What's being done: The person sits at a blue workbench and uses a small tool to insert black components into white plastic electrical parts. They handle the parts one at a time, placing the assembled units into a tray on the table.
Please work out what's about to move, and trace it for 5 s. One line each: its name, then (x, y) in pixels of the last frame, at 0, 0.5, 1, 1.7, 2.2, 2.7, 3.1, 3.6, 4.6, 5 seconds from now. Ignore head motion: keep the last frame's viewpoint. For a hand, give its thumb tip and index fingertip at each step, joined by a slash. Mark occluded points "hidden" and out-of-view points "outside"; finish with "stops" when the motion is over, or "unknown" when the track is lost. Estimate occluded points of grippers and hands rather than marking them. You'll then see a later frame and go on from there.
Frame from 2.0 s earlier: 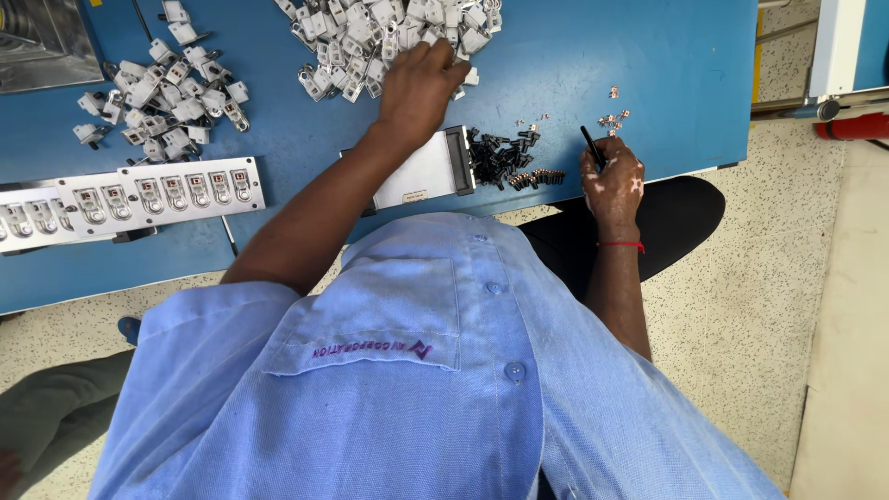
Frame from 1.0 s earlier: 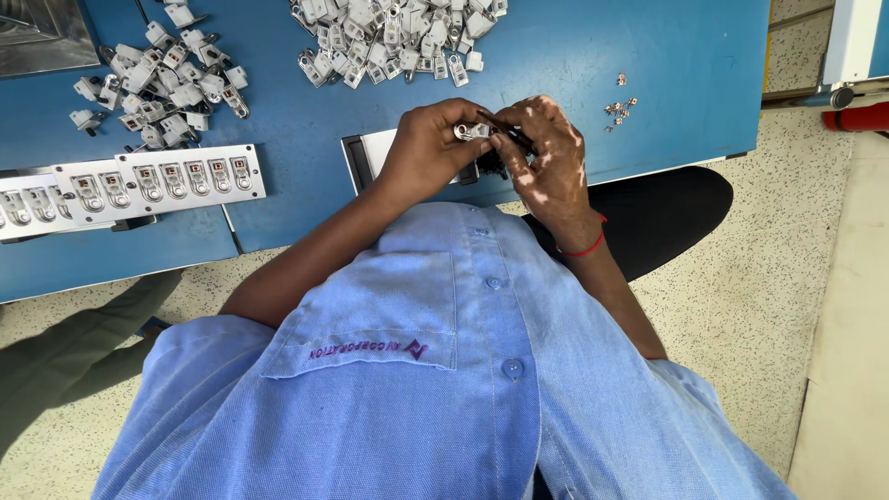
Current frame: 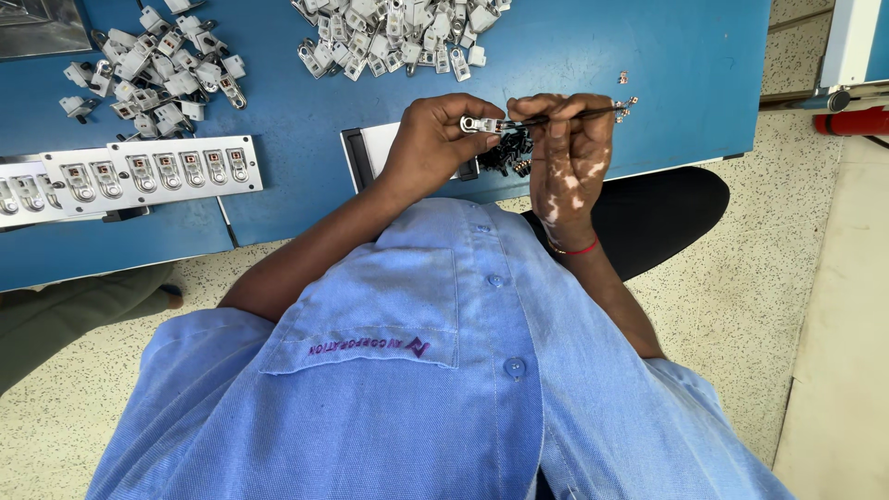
thin black hand tool: (567, 115) (612, 140) (589, 128) (593, 104) (606, 115) (536, 152) (519, 159) (524, 169) (532, 142) (519, 126)
white plastic electrical part: (479, 125) (241, 61) hidden hidden hidden hidden hidden hidden hidden hidden
small black pin component: hidden hidden hidden hidden hidden (514, 157) (501, 165) (499, 171) hidden hidden
left hand: (495, 141)/(501, 117) (257, 70)/(234, 44) (382, 97)/(384, 79) (526, 126)/(533, 119) (543, 134)/(553, 123) (508, 160)/(510, 149) (495, 170)/(493, 162) (489, 160)/(483, 158) (482, 148)/(480, 128) (491, 160)/(499, 138)
right hand: (555, 124)/(560, 117) (599, 126)/(600, 122) (584, 132)/(588, 133) (585, 110)/(592, 109) (595, 120)/(594, 121) (520, 157)/(532, 142) (506, 168)/(514, 154) (502, 178)/(508, 168) (510, 149)/(515, 147) (512, 137)/(511, 126)

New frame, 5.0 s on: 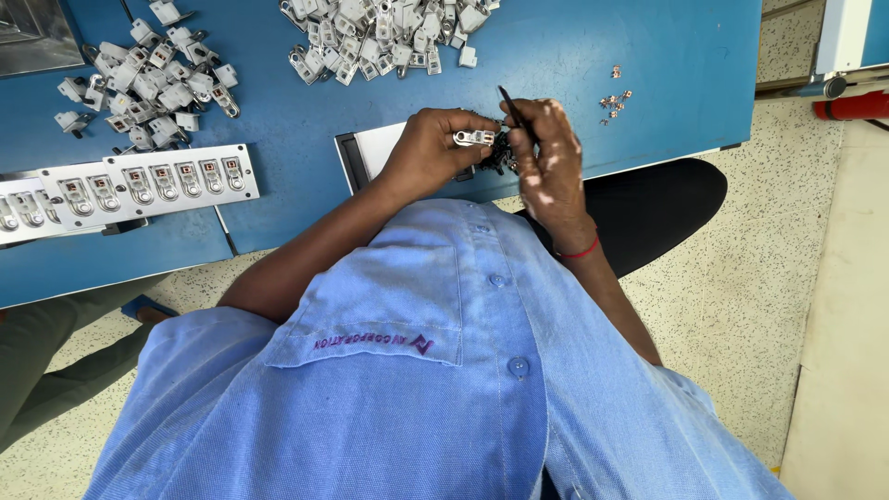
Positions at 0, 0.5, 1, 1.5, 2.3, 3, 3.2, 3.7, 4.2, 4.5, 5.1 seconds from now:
thin black hand tool: (517, 115) (546, 124) (593, 83) (574, 102) (608, 112) (562, 127) (561, 133) (572, 137) (513, 213) (529, 160) (477, 130)
white plastic electrical part: (472, 137) (475, 136) (181, 77) hidden hidden hidden hidden hidden hidden hidden hidden
white plastic electrical part: (467, 57) (467, 57) (467, 57) (467, 57) (467, 57) (467, 57) (467, 57) (467, 57) (472, 74) (476, 86) (450, 127)
left hand: (490, 151)/(498, 130) (491, 152)/(493, 134) (212, 74)/(192, 47) (516, 113)/(525, 111) (535, 119)/(537, 117) (528, 134)/(516, 120) (526, 137)/(513, 125) (538, 135)/(521, 126) (463, 66)/(467, 56) (475, 96)/(487, 79) (451, 140)/(460, 115)
right hand: (511, 127)/(509, 116) (520, 132)/(519, 126) (580, 88)/(579, 86) (559, 114)/(565, 109) (578, 120)/(584, 122) (544, 135)/(552, 126) (539, 141)/(548, 131) (542, 145)/(555, 134) (498, 222)/(496, 215) (501, 167)/(508, 161) (460, 129)/(462, 110)

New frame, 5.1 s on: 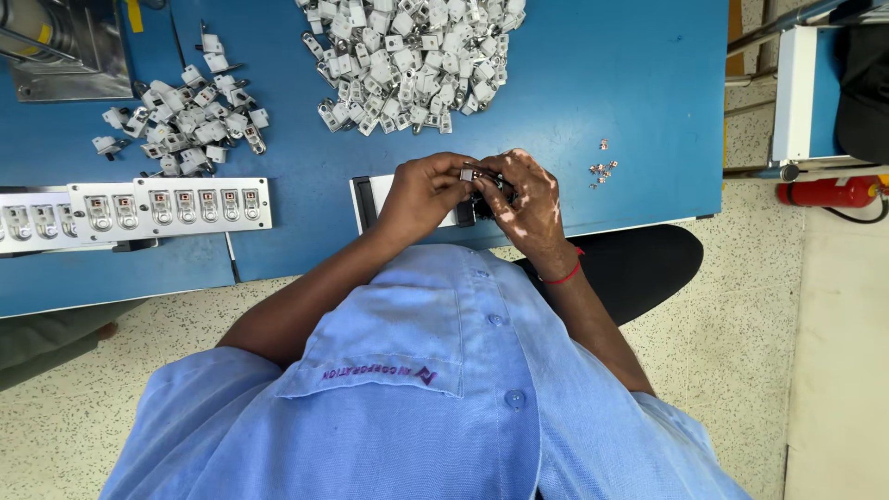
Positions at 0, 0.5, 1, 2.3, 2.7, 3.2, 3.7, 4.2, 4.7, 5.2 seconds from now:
thin black hand tool: (495, 181) (539, 160) (541, 170) (531, 148) (585, 165) (614, 186) (615, 190) (620, 186) (606, 178) (590, 161)
white plastic electrical part: (468, 176) (483, 176) (481, 172) (241, 162) stops
left hand: (467, 187)/(476, 167) (480, 189)/(487, 170) (481, 185)/(489, 165) (317, 127)/(314, 99) (517, 190)/(528, 185) (524, 196)/(532, 195) (508, 205)/(521, 203) (510, 195)/(523, 190) (507, 159)/(526, 156) (523, 157)/(539, 152)
right hand: (480, 179)/(483, 163) (532, 165)/(534, 158) (530, 175)/(533, 165) (519, 164)/(528, 156) (565, 167)/(574, 170) (590, 183)/(599, 190) (597, 183)/(599, 192) (602, 181)/(602, 189) (584, 176)/(588, 180) (565, 161)/(575, 158)

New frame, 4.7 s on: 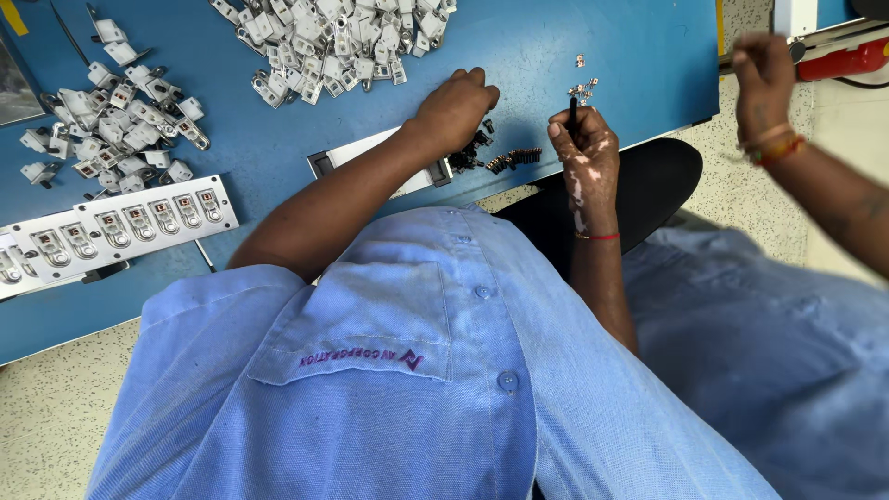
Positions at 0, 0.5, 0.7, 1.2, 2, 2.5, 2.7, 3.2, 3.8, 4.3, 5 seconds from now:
thin black hand tool: (572, 119) (552, 104) (538, 108) (510, 128) (519, 88) (486, 123) (524, 92) (524, 108) (610, 97) (593, 77) (518, 96)
white plastic electrical part: hidden hidden hidden hidden (417, 83) (446, 124) (447, 122) (452, 128) (137, 99) hidden hidden
small black pin component: hidden (493, 102) (499, 120) (482, 129) hidden hidden hidden hidden hidden hidden hidden
left hand: (467, 115)/(487, 108) (482, 110)/(498, 102) (493, 121)/(497, 112) (475, 135)/(477, 125) (421, 92)/(416, 77) (463, 135)/(459, 117) (460, 136)/(458, 117) (467, 137)/(466, 119) (165, 108)/(143, 84) (416, 112)/(409, 90) (455, 104)/(465, 97)
right hand: (548, 122)/(554, 125) (525, 108)/(536, 103) (509, 113)/(519, 104) (480, 131)/(491, 118) (501, 93)/(509, 92) (472, 120)/(475, 107) (504, 104)/(497, 97) (513, 113)/(512, 108) (608, 88)/(606, 87) (592, 72)/(591, 71) (519, 112)/(524, 102)

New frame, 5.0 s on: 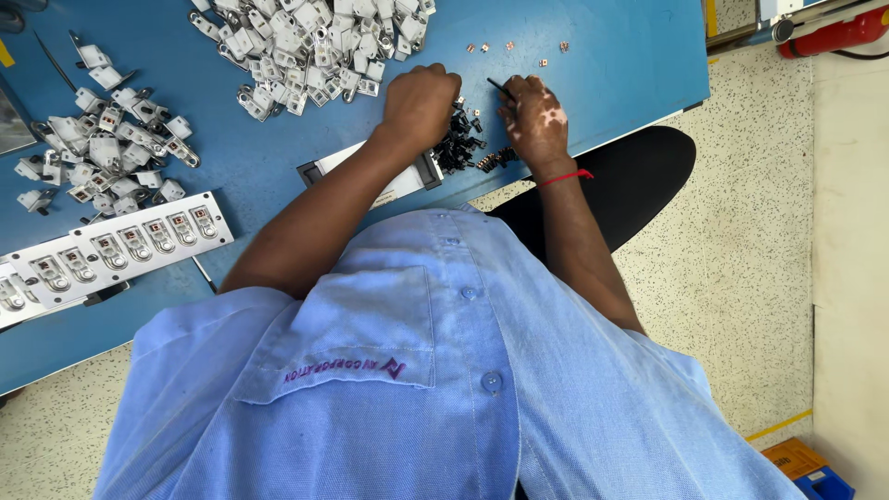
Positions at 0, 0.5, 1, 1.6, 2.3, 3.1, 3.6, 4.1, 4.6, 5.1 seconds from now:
thin black hand tool: (503, 92) (514, 101) (440, 151) (466, 162) (449, 190) (426, 130) (429, 136) (451, 134) (467, 121) (507, 97)
white plastic electrical part: hidden hidden hidden hidden (362, 75) (384, 156) (393, 156) (399, 155) (268, 142) hidden
small black pin component: hidden (461, 113) (422, 156) (435, 169) hidden hidden hidden hidden hidden hidden
left hand: (439, 106)/(448, 97) (452, 121)/(446, 113) (422, 169)/(418, 160) (389, 129)/(387, 126) (359, 98)/(367, 87) (399, 168)/(395, 149) (409, 163)/(408, 143) (415, 164)/(415, 143) (279, 145)/(272, 128) (353, 116)/(355, 103)
right hand: (505, 108)/(510, 97) (492, 111)/(503, 107) (425, 160)/(432, 140) (439, 176)/(443, 169) (426, 212)/(429, 205) (410, 151)/(414, 143) (420, 140)/(413, 129) (442, 141)/(443, 132) (464, 123)/(462, 115) (497, 101)/(501, 98)

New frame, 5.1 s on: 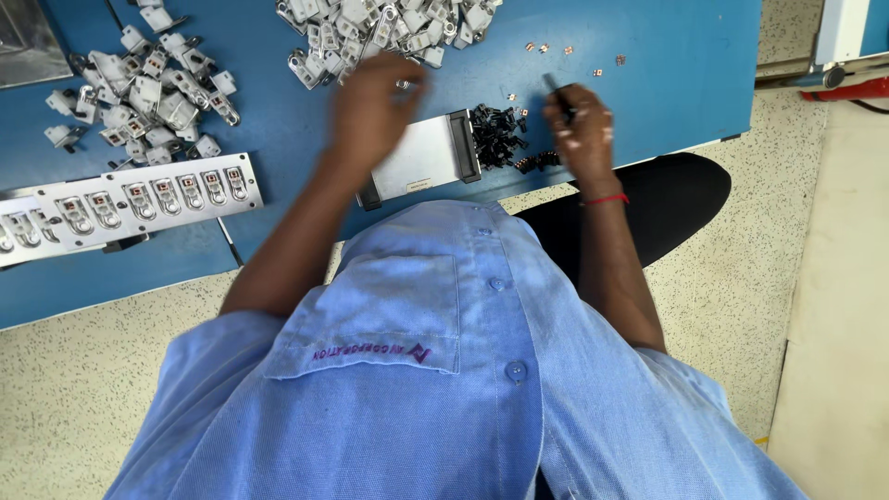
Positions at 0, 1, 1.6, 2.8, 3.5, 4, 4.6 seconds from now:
thin black hand tool: (558, 99) (590, 96) (546, 118) (516, 127) (534, 136) (521, 122) (521, 123)
small black pin component: hidden hidden hidden (492, 133) (511, 132) (503, 127) (503, 127)
left hand: (409, 93)/(414, 80) (516, 121)/(520, 103) (502, 119)/(514, 109) (483, 137)/(484, 127) (438, 65)/(429, 40) (435, 108)/(433, 94) (423, 113)/(410, 96)
right hand: (549, 101)/(553, 98) (562, 113)/(571, 105) (547, 126)/(541, 115) (495, 127)/(506, 117) (509, 138)/(521, 131) (501, 132)/(507, 126) (502, 131)/(506, 123)

